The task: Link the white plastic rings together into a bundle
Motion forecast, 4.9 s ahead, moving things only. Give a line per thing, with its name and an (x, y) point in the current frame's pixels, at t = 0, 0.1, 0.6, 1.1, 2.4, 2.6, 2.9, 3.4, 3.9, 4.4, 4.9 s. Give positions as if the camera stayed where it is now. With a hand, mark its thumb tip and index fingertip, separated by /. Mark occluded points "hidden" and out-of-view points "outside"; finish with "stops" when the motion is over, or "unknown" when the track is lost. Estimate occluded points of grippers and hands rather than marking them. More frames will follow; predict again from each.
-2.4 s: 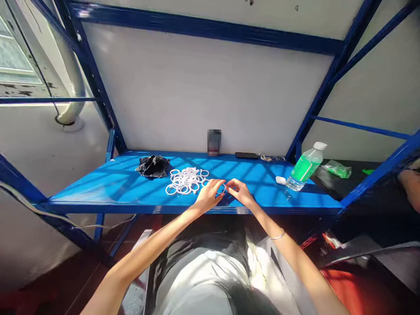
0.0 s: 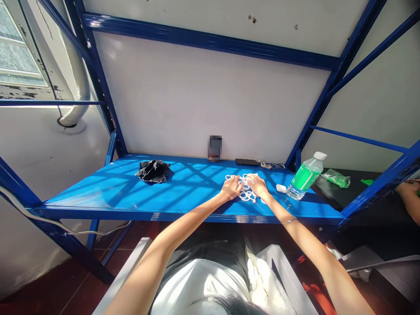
white plastic ring: hidden hidden (226, 179) (225, 179) (213, 178) (213, 175) (212, 173) (198, 170) (198, 174) stops
white plastic ring: hidden hidden hidden hidden hidden hidden hidden hidden (230, 179) (221, 170) (217, 174)
left hand: (242, 186)/(244, 181) (237, 186)/(239, 182) (219, 183)/(222, 180) (219, 184)/(221, 180) (216, 172)/(215, 179) (214, 170)/(209, 178) (210, 168)/(207, 176) (202, 173)/(201, 177) (200, 173)/(200, 177) (210, 175)/(212, 171) (218, 179)/(217, 180)
right hand: (248, 179)/(245, 178) (250, 178)/(247, 177) (234, 183)/(231, 179) (226, 183)/(224, 182) unknown

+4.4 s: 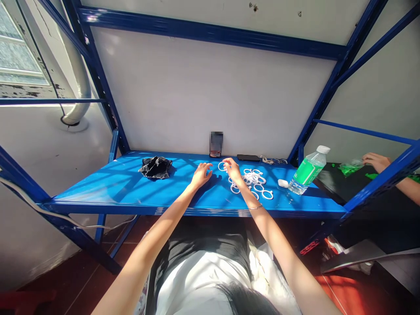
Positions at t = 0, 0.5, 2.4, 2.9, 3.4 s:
white plastic ring: (222, 166) (218, 170) (214, 171) (203, 171) hidden
white plastic ring: hidden hidden hidden (227, 174) (213, 172)
left hand: (211, 171)/(214, 167) (219, 174)/(219, 175) (213, 167)/(209, 175) (211, 172)/(206, 175) (215, 172)/(214, 172)
right hand: (226, 162)/(222, 161) (218, 165)/(219, 166) (216, 163)/(217, 173) (224, 175)/(225, 174) (214, 174)/(213, 171)

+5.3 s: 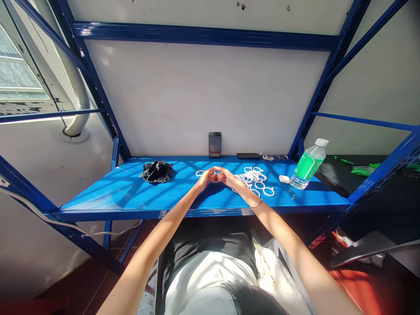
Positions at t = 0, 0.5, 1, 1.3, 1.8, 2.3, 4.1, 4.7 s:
white plastic ring: (215, 174) (214, 171) (204, 173) hidden hidden hidden hidden hidden
white plastic ring: hidden hidden hidden (229, 176) (219, 171) (218, 170) (216, 174) (213, 171)
left hand: (217, 165)/(212, 176) (213, 166)/(211, 176) (210, 172)/(208, 175) (210, 172)/(209, 174) (218, 174)/(217, 170) (218, 173)/(219, 173) (216, 168)/(213, 176) (213, 170)/(213, 177)

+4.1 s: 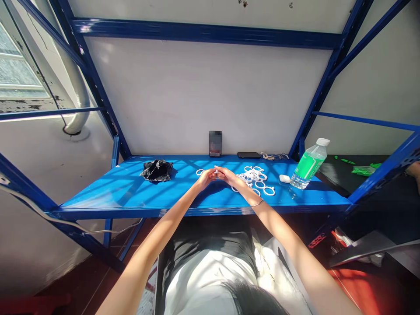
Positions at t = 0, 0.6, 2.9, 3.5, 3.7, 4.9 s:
white plastic ring: (216, 173) (213, 170) (206, 176) hidden hidden hidden
white plastic ring: hidden hidden (244, 167) (222, 171) stops
left hand: (216, 167)/(213, 175) (213, 169)/(213, 176) (234, 184)/(234, 179) (224, 169)/(225, 171) (222, 168)/(222, 169) unknown
right hand: (213, 164)/(223, 174) (223, 172)/(217, 169) (234, 165)/(237, 168) (221, 166)/(225, 172) (220, 166)/(222, 173) (217, 164)/(226, 173)

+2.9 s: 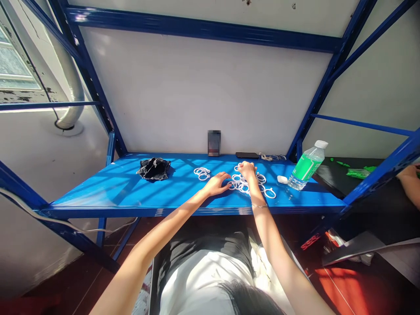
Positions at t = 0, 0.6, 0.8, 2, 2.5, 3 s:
white plastic ring: (241, 167) (220, 170) (219, 171) (219, 172) (215, 168) (203, 165)
left hand: (232, 184)/(232, 179) (222, 169)/(223, 171) (220, 168)/(220, 169) unknown
right hand: (232, 165)/(235, 168) (219, 166)/(223, 172) (219, 166)/(220, 173) (215, 163)/(224, 173) (223, 167)/(221, 168) (230, 173)/(227, 170)

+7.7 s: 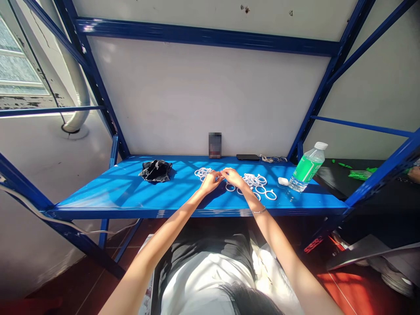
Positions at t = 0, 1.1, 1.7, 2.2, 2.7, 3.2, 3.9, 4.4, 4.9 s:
white plastic ring: (221, 176) (220, 175) (214, 171) (206, 170) hidden hidden hidden hidden hidden
white plastic ring: (230, 187) (230, 187) (230, 187) (228, 185) (221, 178) (222, 173) (219, 175) stops
right hand: (221, 171)/(223, 179) (219, 169)/(224, 177) (224, 173)/(220, 172) (228, 184)/(220, 182) (223, 177)/(219, 173) (221, 172)/(220, 168) (215, 174)/(222, 179) (217, 172)/(223, 179) (218, 169)/(223, 179)

